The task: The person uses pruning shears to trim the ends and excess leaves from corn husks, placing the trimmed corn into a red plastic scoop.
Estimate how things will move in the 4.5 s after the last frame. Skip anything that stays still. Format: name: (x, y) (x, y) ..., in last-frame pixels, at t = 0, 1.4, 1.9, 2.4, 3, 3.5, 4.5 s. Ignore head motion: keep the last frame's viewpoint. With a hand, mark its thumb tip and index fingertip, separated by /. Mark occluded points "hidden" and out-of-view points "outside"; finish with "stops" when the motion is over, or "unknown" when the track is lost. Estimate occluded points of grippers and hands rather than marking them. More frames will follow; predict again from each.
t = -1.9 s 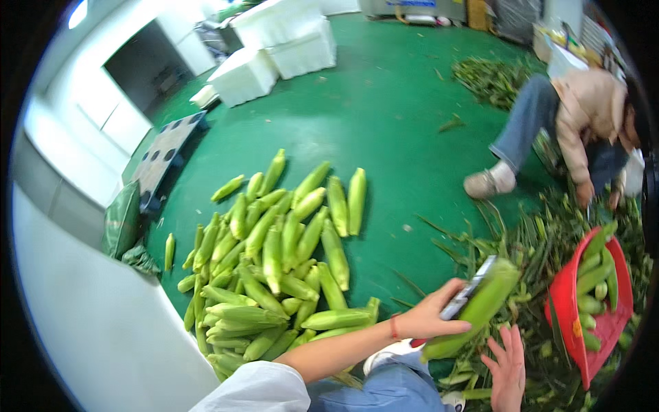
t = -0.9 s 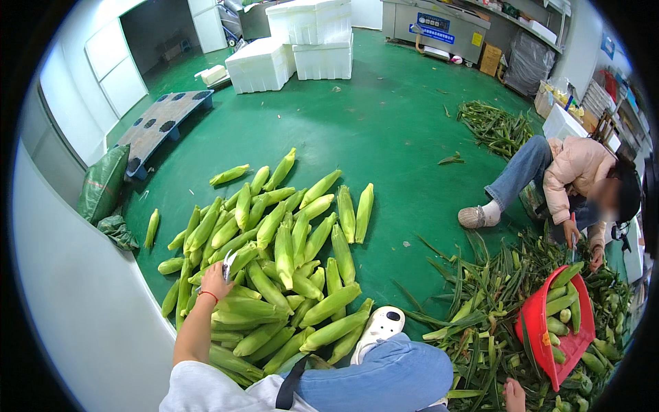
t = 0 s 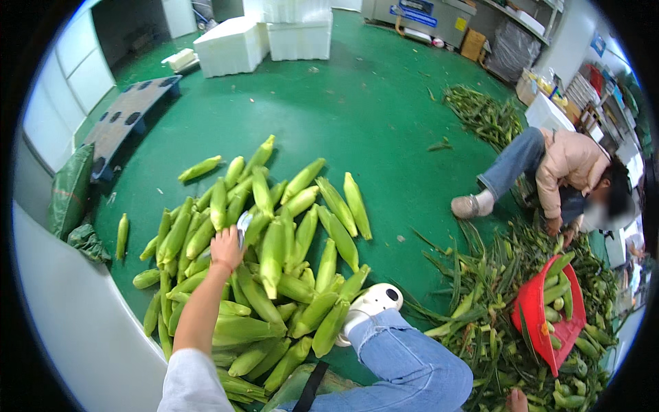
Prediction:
red-handled pruning shears: (243, 227) (513, 336) (513, 336) (512, 341) (537, 364) (520, 382) (516, 389)
long trimmed corn ear: (317, 311) (326, 328) (316, 318) (313, 318) (289, 231) (257, 172) hidden
pale green trimmed corn ear: (332, 327) (341, 328) (336, 313) (338, 318) (285, 267) (244, 183) hidden
tapered trimmed corn ear: (352, 286) (352, 286) (354, 289) (351, 289) (351, 297) (349, 291) (360, 224)
left hand: (244, 248)/(233, 231) (344, 341)/(346, 331) (349, 334)/(341, 316) (347, 326)/(338, 312) (265, 221)/(270, 214) (346, 292)/(348, 272) (402, 286)/(410, 268)
right hand: (512, 396)/(509, 397) (514, 343)/(514, 333) (514, 347)/(513, 334) (511, 356)/(512, 335) (532, 373)/(536, 363) (517, 395)/(513, 390) (504, 403)/(520, 388)

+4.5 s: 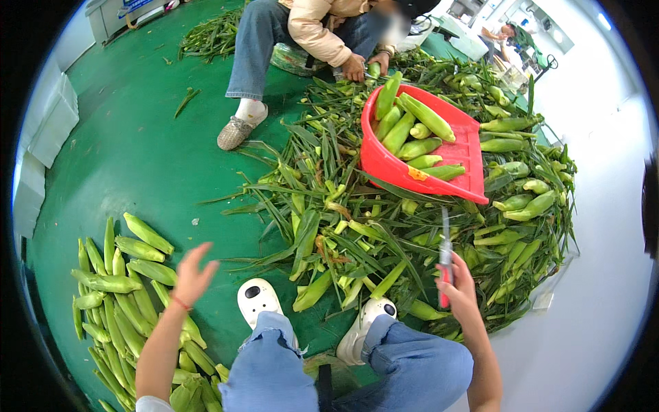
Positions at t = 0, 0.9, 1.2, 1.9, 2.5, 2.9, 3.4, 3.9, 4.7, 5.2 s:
red-handled pruning shears: (445, 260) (355, 262) (327, 241) (378, 279) (353, 271) (334, 265) (368, 295) (345, 301) (351, 254) (356, 271)
thick leafy corn ear: (424, 310) (425, 313) (428, 288) (400, 282) (390, 292) (400, 287) (411, 275) (433, 282) (417, 275) (406, 285)
left hand: (214, 267)/(208, 245) (343, 268)/(341, 259) (334, 250)/(332, 238) (377, 303)/(376, 282) (367, 286)/(370, 271) (349, 272)/(338, 252) (381, 296)/(379, 284) (356, 287)/(354, 293) (358, 260)/(354, 238) (358, 284)/(365, 259)
right hand: (441, 285)/(450, 253) (411, 317)/(416, 300) (427, 306)/(438, 292) (428, 271)/(414, 266) (432, 277)/(418, 272) (435, 273)/(425, 267) (437, 270)/(429, 270) (460, 270)/(445, 263) (423, 269)/(421, 259) (413, 284)/(411, 277)

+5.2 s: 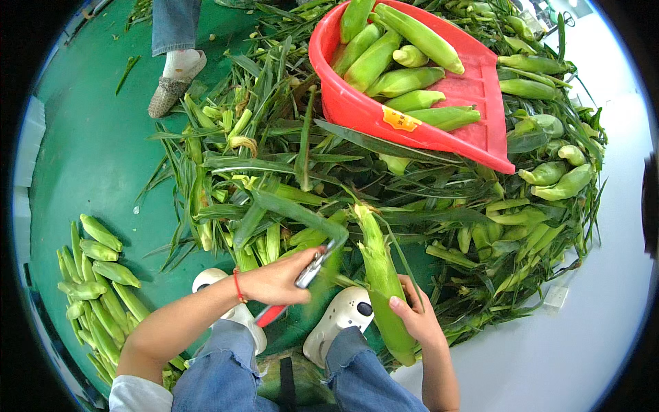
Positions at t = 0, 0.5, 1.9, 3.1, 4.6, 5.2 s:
red-handled pruning shears: (307, 276) (316, 284) (317, 300) (320, 260) (303, 239) (243, 250)
thick leafy corn ear: (385, 288) (383, 310) (399, 290) (383, 285) (373, 278) (285, 212)
left hand: (308, 296)/(324, 255) (307, 304)/(329, 275) (310, 330)/(336, 276) (315, 285)/(338, 228) (294, 257)/(300, 232) (270, 282)/(244, 235)
right hand: (389, 299)/(391, 280) (383, 319)/(383, 291) (413, 301)/(389, 286) (390, 302)/(386, 288) (368, 302)/(387, 271) (362, 272)/(355, 233)

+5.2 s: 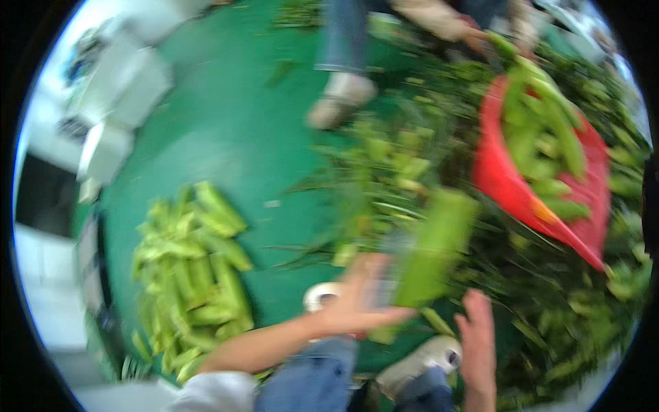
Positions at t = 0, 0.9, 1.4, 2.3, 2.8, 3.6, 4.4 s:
red-handled pruning shears: (385, 280) (413, 298) (427, 307) (403, 335) (386, 312) (411, 265) (419, 341)
long leafy corn ear: hidden (581, 297) (485, 325) (476, 331) (505, 345) (473, 326) (499, 325)
right hand: (482, 318)/(478, 287) (579, 290)/(583, 301) (434, 352)/(430, 332) (495, 340)/(498, 332) (508, 351)/(520, 337) (501, 319)/(472, 304) (504, 327)/(512, 319)

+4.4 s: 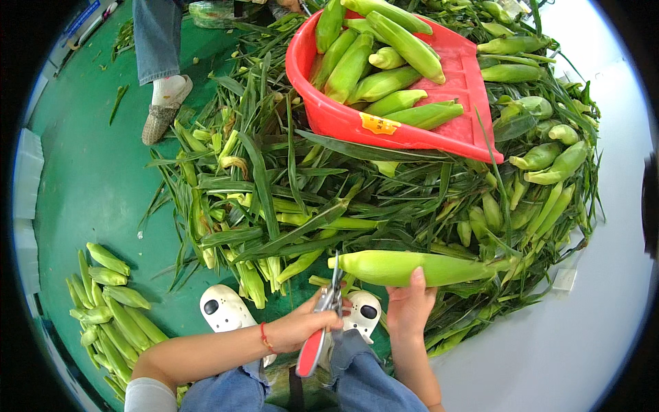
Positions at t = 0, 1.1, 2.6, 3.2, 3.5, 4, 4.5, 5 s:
red-handled pruning shears: (323, 314) (321, 293) (282, 249) (277, 253) (273, 255) (257, 258) (261, 275) (263, 273)
long leafy corn ear: (412, 269) (366, 276) (336, 270) (330, 272) (327, 271) (379, 289) hidden hidden
left hand: (339, 320)/(345, 293) (320, 307)/(325, 274) (288, 264)/(300, 233) (277, 267)/(293, 238) (275, 265)/(288, 238) (263, 248)/(274, 237) (265, 255)/(276, 251) (251, 248)/(282, 253)
right hand: (417, 270)/(426, 257) (375, 307)/(385, 266) (372, 250)/(357, 255) (368, 249)/(349, 256) (349, 257)/(340, 250) (385, 294)/(375, 267) unknown

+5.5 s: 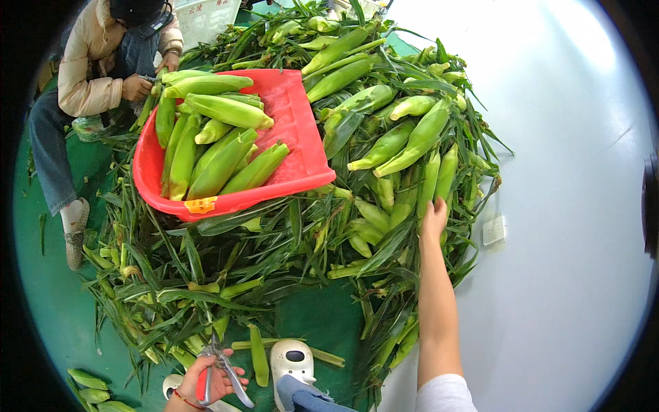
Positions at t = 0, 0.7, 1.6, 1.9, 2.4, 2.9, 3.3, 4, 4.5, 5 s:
red-handled pruning shears: (214, 367) (209, 332) (193, 338) (229, 386) (224, 366) (235, 326) (221, 348) (242, 366) (218, 341) outside
slender green corn ear: (429, 185) (346, 316) (249, 316) (276, 305) (281, 308) (237, 308) (246, 314) (268, 337) (255, 319) (158, 408)
left hand: (209, 356)/(230, 353) (232, 346)/(224, 322) (213, 352)/(204, 327) (237, 389)/(236, 360) (240, 373)/(235, 355) (242, 340)/(225, 308) (226, 362)/(218, 328) (253, 375)/(248, 335) (234, 346)/(223, 322) outside
right hand: (427, 203)/(432, 202) (377, 339)/(388, 322) (268, 319)/(267, 307) (296, 310)/(303, 293) (298, 311)/(300, 294) (251, 318)/(257, 298) (266, 334)/(272, 303) (285, 313)/(264, 331) (273, 310)/(268, 304) (306, 296)/(307, 283)

